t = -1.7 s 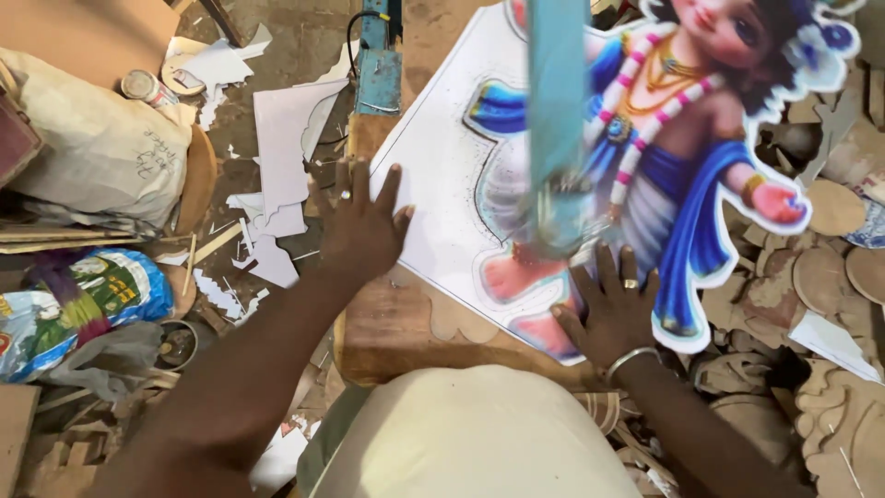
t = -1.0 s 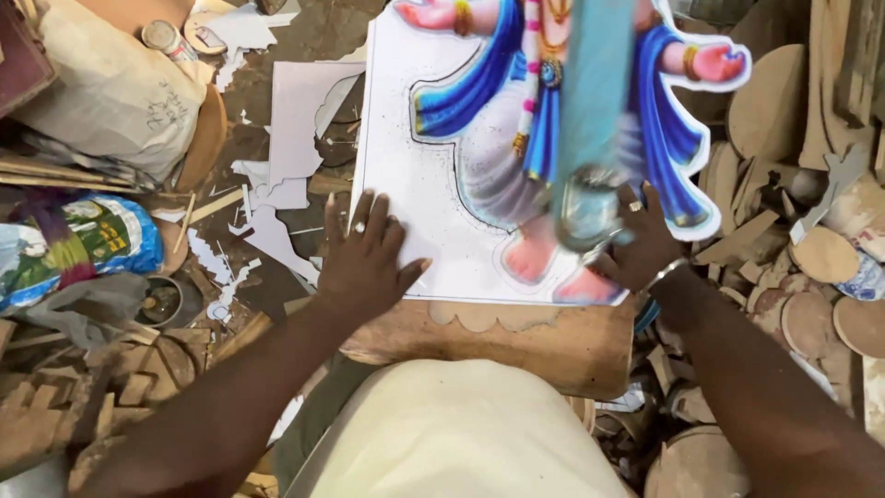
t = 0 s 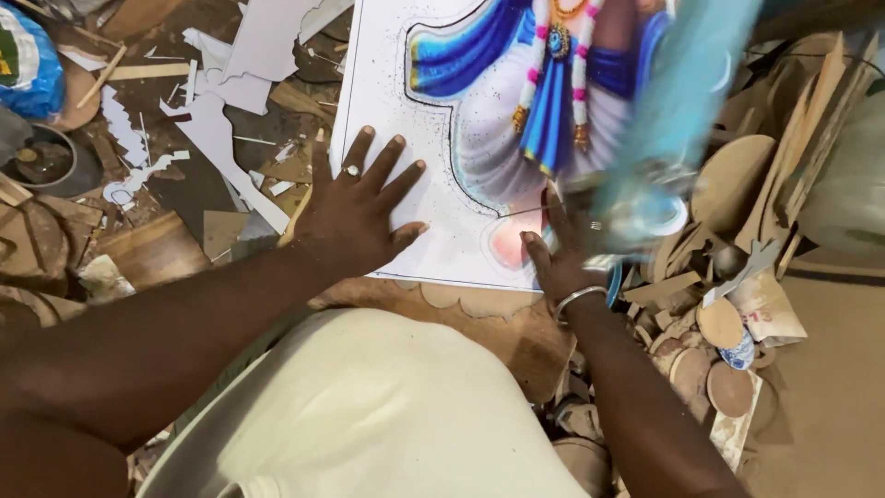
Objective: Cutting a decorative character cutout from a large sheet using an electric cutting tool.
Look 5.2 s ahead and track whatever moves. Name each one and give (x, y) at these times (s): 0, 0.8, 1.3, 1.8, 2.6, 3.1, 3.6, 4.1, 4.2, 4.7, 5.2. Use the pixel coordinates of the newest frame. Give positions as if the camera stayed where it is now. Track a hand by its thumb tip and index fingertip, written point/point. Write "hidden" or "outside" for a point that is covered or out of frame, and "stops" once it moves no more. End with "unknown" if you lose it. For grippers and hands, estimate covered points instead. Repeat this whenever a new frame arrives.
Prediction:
white sheet with printed Krishna figure: (542, 89) (512, 60) (499, 55) (501, 53) (501, 66) (521, 64) (534, 71) (562, 85) (565, 90) (583, 113) (606, 155)
left hand: (422, 227)/(420, 162) (429, 236)/(416, 172) (433, 251)/(422, 175) (429, 284)/(438, 176) (424, 303)/(447, 224) (420, 283)/(436, 226) (420, 270)/(437, 205) (425, 257)/(445, 192) (425, 257)/(446, 192) (424, 240)/(456, 178) (456, 187)/(476, 142)
right hand: (522, 237)/(552, 190) (534, 207)/(547, 158) (536, 197)/(542, 167) (535, 187)/(556, 140) (543, 201)/(561, 159) (555, 200)/(597, 156) (560, 202)/(609, 162) (567, 218)/(591, 206) (567, 220)/(592, 201) (559, 239)/(598, 221) (550, 266)/(585, 262)

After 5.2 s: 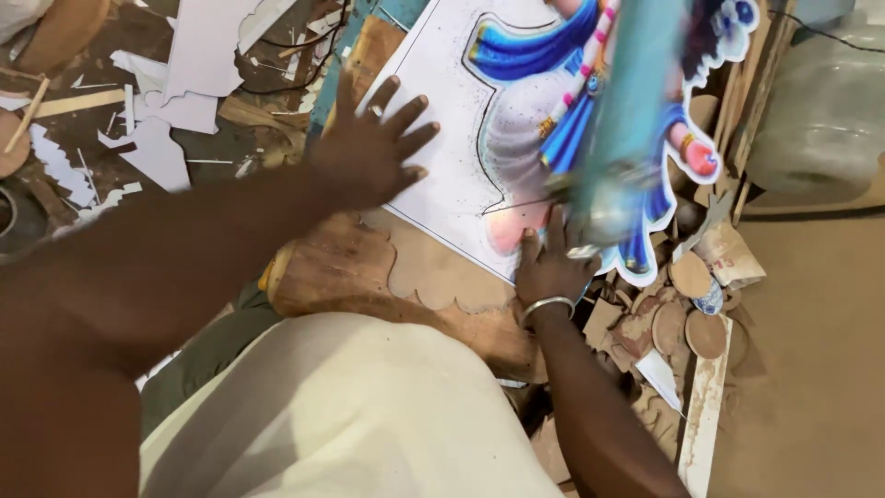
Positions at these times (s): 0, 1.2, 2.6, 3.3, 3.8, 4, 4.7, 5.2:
white sheet with printed Krishna figure: (570, 118) (586, 169) (609, 217) (605, 232) (604, 240) (604, 243) (603, 249) (596, 245)
left hand: (423, 175)/(436, 124) (472, 175)/(478, 128) (493, 178)/(486, 125) (501, 175)/(500, 124) (505, 173)/(508, 125) (506, 172)/(511, 124) (507, 162)/(507, 117) (498, 181)/(494, 133)
right hand: (527, 235)/(561, 224) (533, 281)/(560, 247) (513, 307)/(531, 307) (502, 309)/(539, 285) (494, 308)/(531, 285) (490, 305)/(529, 284) (485, 304)/(508, 297) (491, 315)/(519, 274)

